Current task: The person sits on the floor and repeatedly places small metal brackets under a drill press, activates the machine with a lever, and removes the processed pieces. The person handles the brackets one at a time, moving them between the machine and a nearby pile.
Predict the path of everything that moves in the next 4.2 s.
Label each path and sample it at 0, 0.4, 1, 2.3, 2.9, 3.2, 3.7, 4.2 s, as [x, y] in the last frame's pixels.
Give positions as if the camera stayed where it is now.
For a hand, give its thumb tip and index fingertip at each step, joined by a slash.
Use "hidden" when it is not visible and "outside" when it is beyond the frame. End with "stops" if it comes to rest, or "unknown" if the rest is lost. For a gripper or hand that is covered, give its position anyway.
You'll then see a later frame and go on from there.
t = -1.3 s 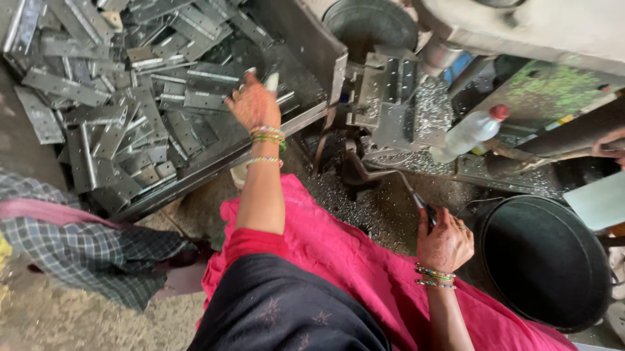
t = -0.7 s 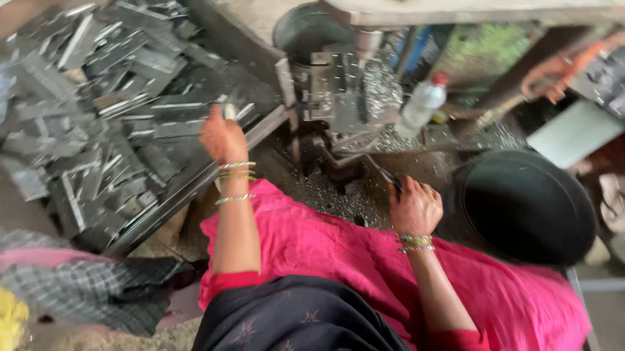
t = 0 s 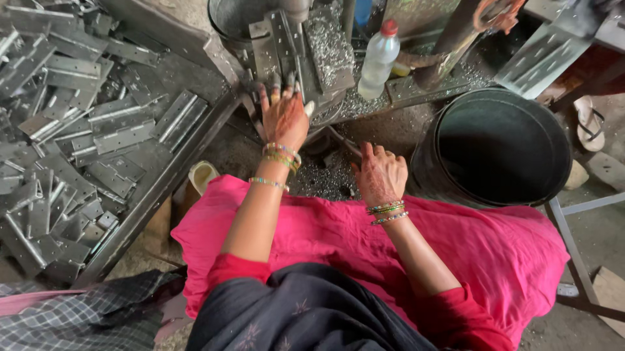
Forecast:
steel hinge bracket: [282, 57] [284, 55] [285, 53] [288, 50] [286, 51] [284, 49] [285, 42] [278, 33]
left hand: [310, 103]/[296, 85] [304, 97]/[293, 92] [303, 84]/[289, 84] [301, 80]/[292, 80] [299, 87]/[288, 75] [293, 86]/[286, 87] [292, 71]/[289, 65] [282, 56]/[277, 52]
right hand: [357, 165]/[368, 151] [361, 166]/[370, 163] [350, 157]/[368, 152] [348, 160]/[366, 160] [345, 163]/[365, 166] [344, 168]/[366, 172] stops

